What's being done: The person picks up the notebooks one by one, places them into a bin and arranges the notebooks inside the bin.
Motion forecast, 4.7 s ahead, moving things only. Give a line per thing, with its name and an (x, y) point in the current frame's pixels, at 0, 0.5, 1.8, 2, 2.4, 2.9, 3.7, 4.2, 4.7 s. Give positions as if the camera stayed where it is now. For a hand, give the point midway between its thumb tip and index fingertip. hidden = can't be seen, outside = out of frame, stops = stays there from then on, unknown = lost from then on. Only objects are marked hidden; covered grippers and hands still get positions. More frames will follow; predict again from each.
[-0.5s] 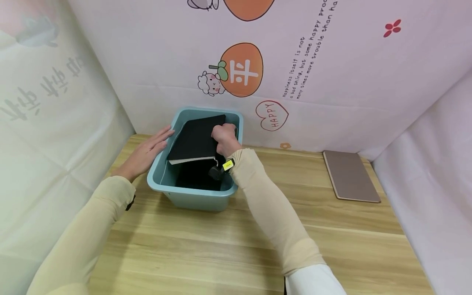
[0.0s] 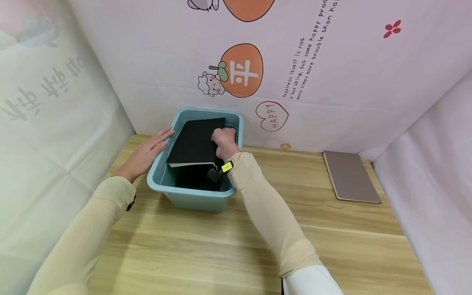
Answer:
black notebook: (195, 143) (198, 146) (198, 154) (197, 154) (198, 158) (198, 165) (202, 166) stops
right hand: (228, 132) (230, 133) (222, 136) (220, 137) (215, 140) (206, 140) (209, 131) (211, 124) (215, 131)

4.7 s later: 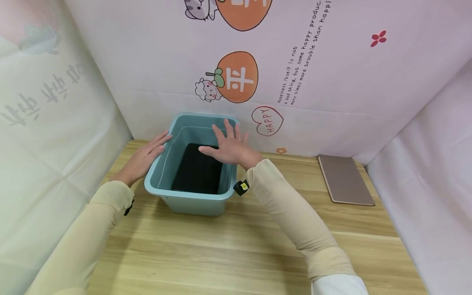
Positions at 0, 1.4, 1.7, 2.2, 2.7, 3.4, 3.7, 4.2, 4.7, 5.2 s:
right hand: (211, 135) (243, 142) (252, 145) (267, 151) (282, 155) (301, 161) (308, 163) (323, 169) (342, 176) (357, 179)

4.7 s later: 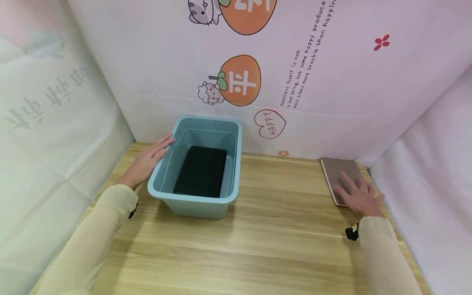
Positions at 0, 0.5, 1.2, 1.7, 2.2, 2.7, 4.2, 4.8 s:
brown notebook: (348, 181) (348, 181) (348, 181) (348, 181) (349, 182) (349, 183) (351, 177) (351, 169)
right hand: (344, 179) (360, 182) (367, 189) (365, 189) (365, 193) (367, 188) (374, 186) (373, 176)

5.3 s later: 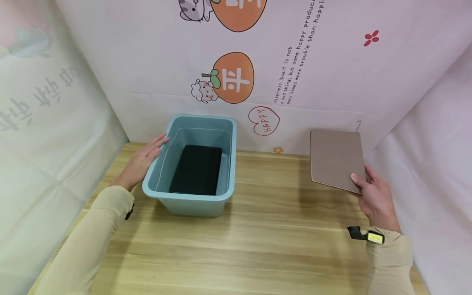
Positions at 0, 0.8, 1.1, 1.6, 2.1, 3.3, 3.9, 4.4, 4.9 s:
brown notebook: (337, 160) (327, 149) (319, 145) (305, 142) (290, 141) (252, 142) (237, 142) (225, 143) (214, 142)
right hand: (361, 168) (355, 156) (347, 152) (333, 148) (320, 145) (279, 142) (262, 139) (250, 138) (237, 136)

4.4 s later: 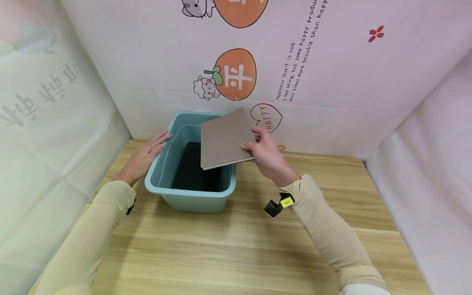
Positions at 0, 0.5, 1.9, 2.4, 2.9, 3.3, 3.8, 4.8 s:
brown notebook: (226, 140) (216, 139) (199, 147) (196, 148) (192, 149) (191, 153) (193, 156) (194, 158)
right hand: (252, 135) (239, 133) (216, 141) (217, 142) (212, 145) (215, 146) stops

